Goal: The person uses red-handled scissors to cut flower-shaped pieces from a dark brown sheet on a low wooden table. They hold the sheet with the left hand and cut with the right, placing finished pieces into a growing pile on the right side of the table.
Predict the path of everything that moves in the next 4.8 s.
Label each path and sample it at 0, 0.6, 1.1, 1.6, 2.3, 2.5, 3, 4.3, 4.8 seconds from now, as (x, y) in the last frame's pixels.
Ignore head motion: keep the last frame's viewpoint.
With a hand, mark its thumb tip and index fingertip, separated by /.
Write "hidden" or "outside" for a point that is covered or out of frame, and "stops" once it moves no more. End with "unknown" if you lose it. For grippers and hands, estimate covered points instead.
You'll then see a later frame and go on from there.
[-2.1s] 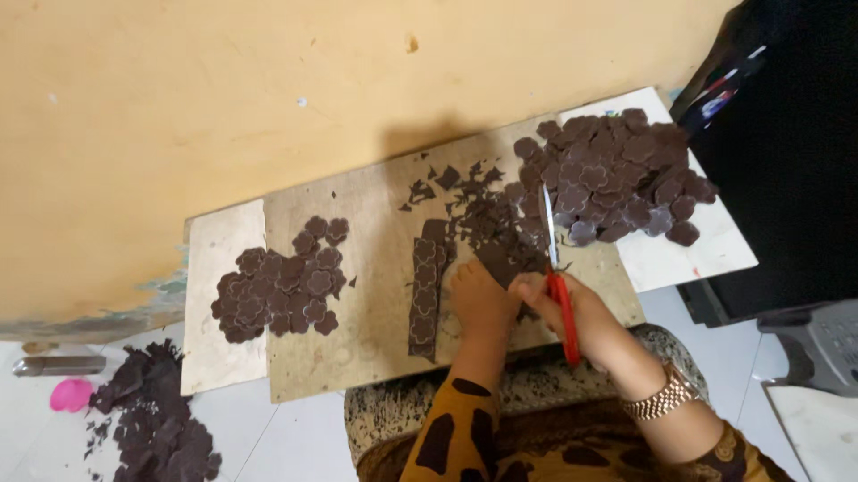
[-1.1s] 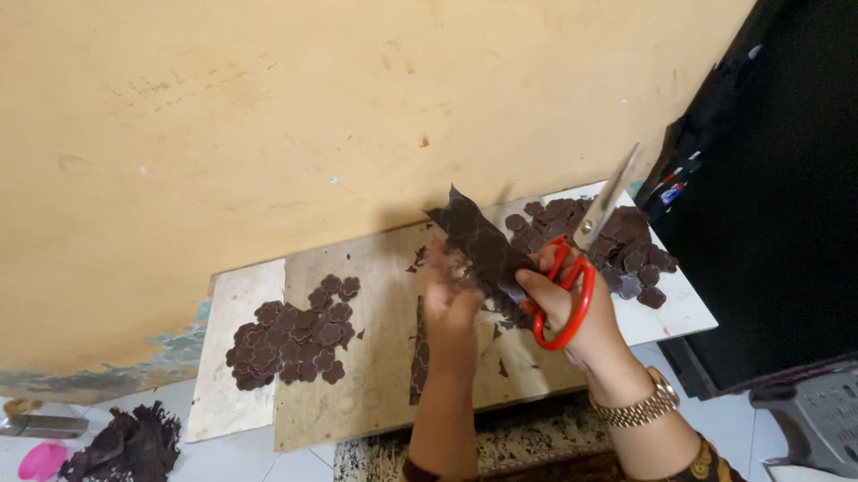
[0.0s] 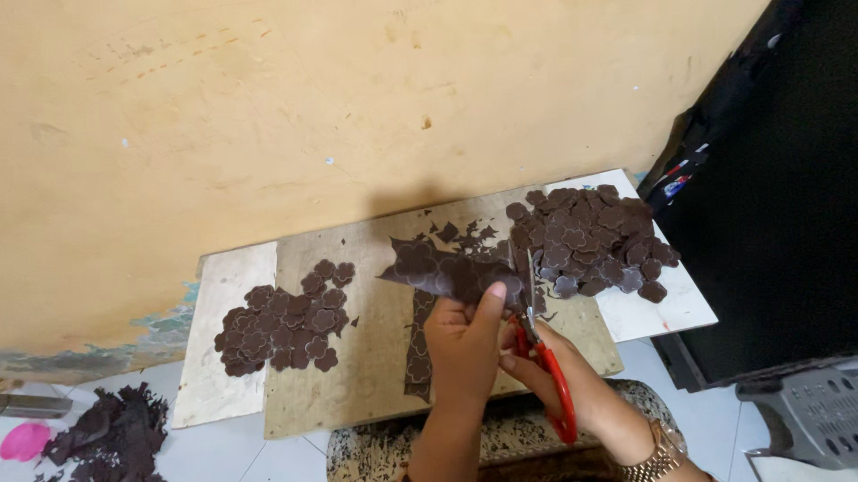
dark brown sheet with flower outlines: (453, 273) (460, 278) (456, 282) (449, 274) (452, 265) (461, 251) (476, 248) (489, 241) (487, 241)
left hand: (496, 291)/(496, 294) (502, 291)/(503, 285) (499, 291)/(501, 286) (486, 290)/(485, 293) (486, 288)/(488, 286) (490, 291)/(487, 276) (504, 295)/(501, 283) (501, 292)/(497, 288) (506, 293)/(500, 295)
right hand: (504, 363)/(508, 353) (513, 362)/(521, 361) (517, 349)/(519, 364) (519, 354)/(523, 367) (520, 357)/(535, 373) (520, 357)/(531, 373) (523, 355)/(526, 363) (529, 358)/(548, 372) (541, 353)/(548, 370)

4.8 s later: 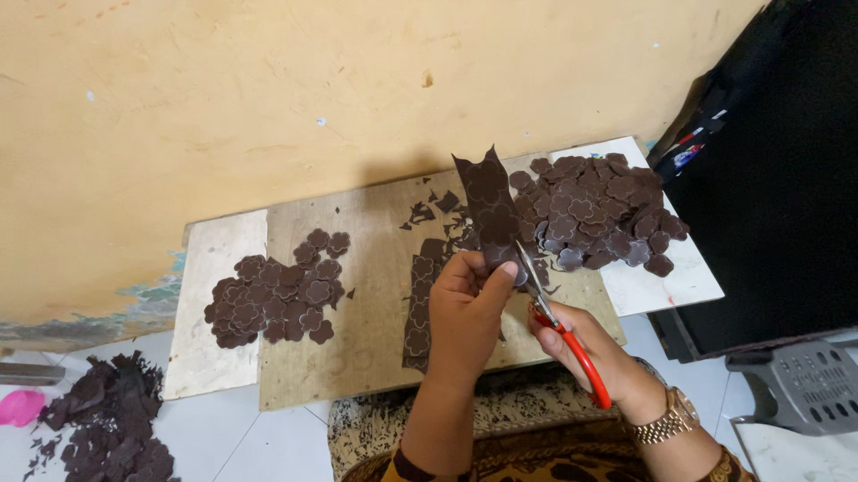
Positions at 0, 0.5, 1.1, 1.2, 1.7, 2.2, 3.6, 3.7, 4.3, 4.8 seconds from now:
red-handled scissors: (550, 316) (550, 308) (538, 292) (540, 296) (540, 299) (540, 301) (534, 310) stops
dark brown sheet with flower outlines: (491, 212) (479, 235) (461, 232) (461, 230) (464, 229) (467, 233) (473, 225) (473, 224) (474, 218) (485, 215)
left hand: (509, 267)/(503, 269) (516, 271)/(512, 256) (503, 257)/(501, 247) (498, 255)/(500, 246) (497, 255)/(503, 248) (501, 261)/(507, 255) (493, 264)/(500, 262) (493, 263)/(501, 262) (489, 258)/(497, 257) (497, 265)/(495, 251)
right hand: (544, 328)/(548, 345) (554, 321)/(541, 341) (531, 300)/(533, 325) (531, 301)/(534, 326) (534, 305)/(537, 329) (534, 312)/(533, 330) (528, 320)/(535, 340) stops

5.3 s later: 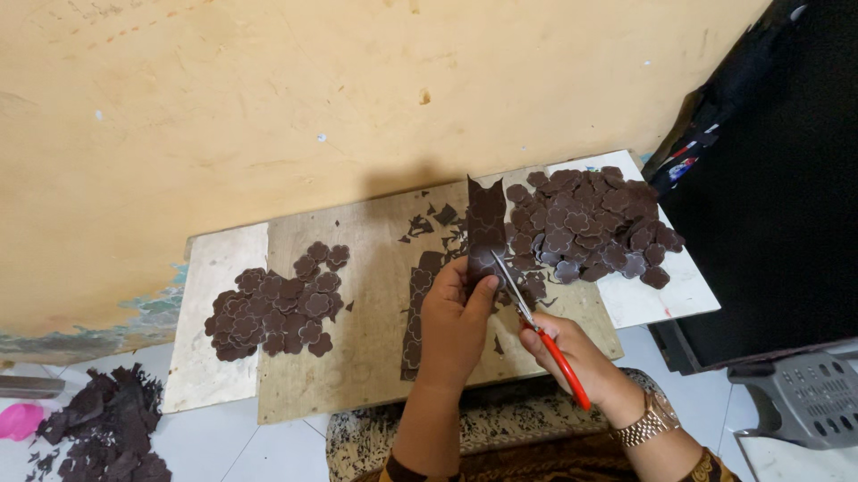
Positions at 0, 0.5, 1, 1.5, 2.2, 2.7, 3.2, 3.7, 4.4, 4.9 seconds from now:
dark brown sheet with flower outlines: (487, 228) (506, 229) (510, 237) (526, 240) (538, 243) (532, 233) (520, 229) (512, 231) (519, 235) (520, 235)
left hand: (493, 278)/(489, 262) (493, 277)/(487, 258) (493, 280)/(485, 263) (491, 274)/(485, 264) (497, 276)/(491, 267) (510, 281)/(500, 276) (507, 282)/(494, 283) stops
right hand: (525, 331)/(539, 352) (524, 337)/(534, 351) (529, 339)/(543, 355) (526, 341)/(534, 352) (531, 337)/(540, 356) (545, 339)/(538, 354) (540, 334)/(540, 354) stops

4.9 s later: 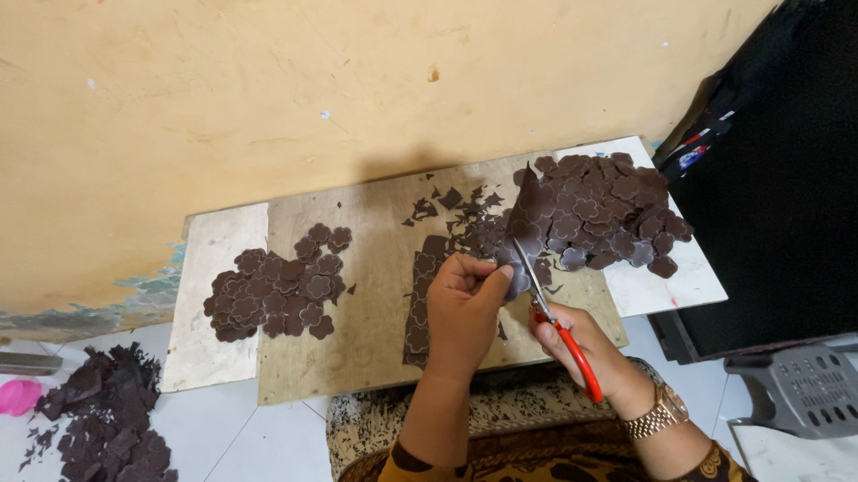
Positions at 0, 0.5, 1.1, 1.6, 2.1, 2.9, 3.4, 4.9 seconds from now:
dark brown sheet with flower outlines: (528, 221) (547, 234) (555, 239) (559, 248) (565, 253) (574, 260) stops
left hand: (504, 269)/(495, 271) (497, 272)/(487, 269) (511, 267)/(506, 260) (512, 265)/(517, 267) (518, 268)/(521, 268) (523, 274)/(528, 276) stops
right hand: (540, 324)/(546, 343) (536, 334)/(554, 350) (540, 323)/(547, 342) (542, 325)/(543, 343) (546, 321)/(547, 342) (550, 332)/(539, 341) (565, 343)/(524, 332) (557, 339)/(537, 339)

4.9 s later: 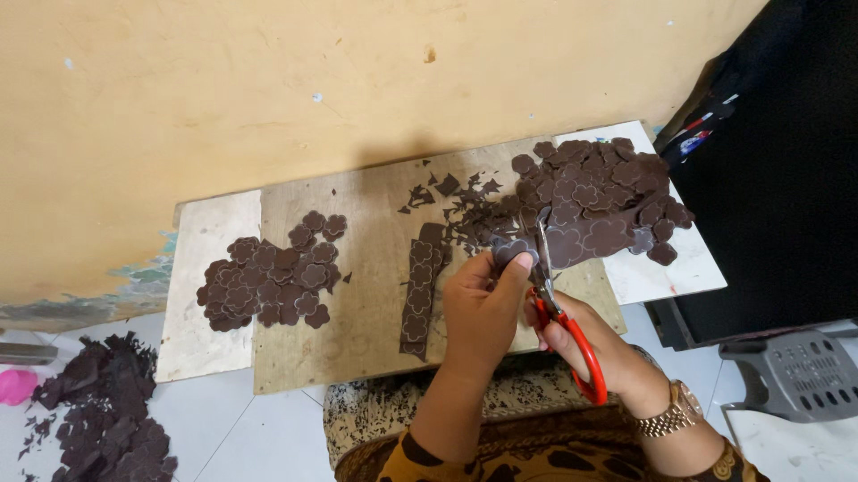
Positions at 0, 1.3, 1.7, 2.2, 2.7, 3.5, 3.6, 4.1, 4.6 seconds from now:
dark brown sheet with flower outlines: (576, 242) (564, 253) (561, 262) (561, 272) (556, 279) (562, 279) (564, 280) (562, 283) (564, 287)
left hand: (524, 259)/(530, 269) (515, 262)/(521, 262) (510, 263)/(515, 266) (508, 256)/(513, 257) (509, 252)/(510, 259) (521, 264)/(520, 253) (522, 264)/(520, 254) (519, 265)/(513, 252) (505, 256)/(510, 251)
right hand: (556, 328)/(534, 328) (555, 322)/(547, 338) (547, 323)/(553, 341) (548, 321)/(553, 341) (547, 321)/(537, 326) stops

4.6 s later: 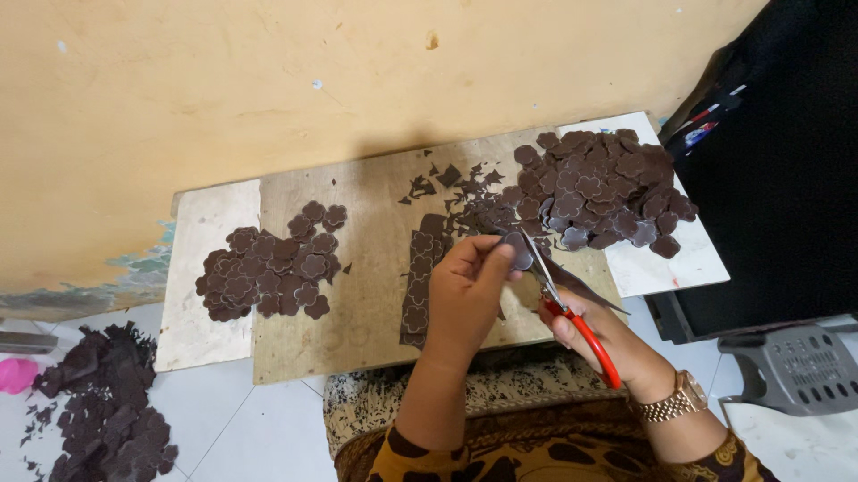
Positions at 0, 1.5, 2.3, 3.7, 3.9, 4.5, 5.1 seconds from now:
dark brown flower cutout: hidden (527, 262) (511, 255) (502, 243) (509, 249) stops
left hand: (506, 248)/(512, 243) (527, 262)/(526, 262) (511, 258)/(511, 260) (505, 254)/(507, 250) (513, 259)/(516, 258) stops
right hand: (557, 320)/(539, 324) (556, 306)/(531, 316) (550, 315)/(564, 334) (544, 315)/(540, 322) (542, 323)/(537, 322) (552, 322)/(540, 326) (549, 315)/(544, 329)

